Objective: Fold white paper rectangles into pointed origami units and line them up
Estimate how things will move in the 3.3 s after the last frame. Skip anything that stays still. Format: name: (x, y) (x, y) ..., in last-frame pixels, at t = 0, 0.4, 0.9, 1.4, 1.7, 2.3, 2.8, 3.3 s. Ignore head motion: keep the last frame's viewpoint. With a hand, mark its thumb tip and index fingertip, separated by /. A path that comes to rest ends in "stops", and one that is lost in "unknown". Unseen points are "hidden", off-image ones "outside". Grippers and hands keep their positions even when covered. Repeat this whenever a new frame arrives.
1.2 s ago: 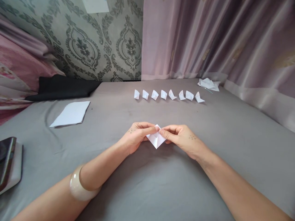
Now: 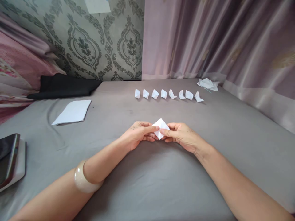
folded white paper origami piece: (161, 128) (163, 128) (159, 123) (159, 124) (158, 123) (158, 119) (162, 125) (157, 124)
left hand: (161, 127)/(158, 132) (162, 127)/(160, 134) (161, 128)/(157, 132) (159, 123)/(155, 131) (161, 126)/(157, 131) (158, 121)/(157, 123) (156, 128)/(163, 125) (152, 125)/(157, 125)
right hand: (160, 130)/(158, 131) (160, 131)/(160, 131) (158, 132)/(157, 133) (157, 134)/(158, 137) (156, 131)/(155, 135) (161, 125)/(160, 127) (167, 125)/(160, 123) (164, 124)/(156, 123)

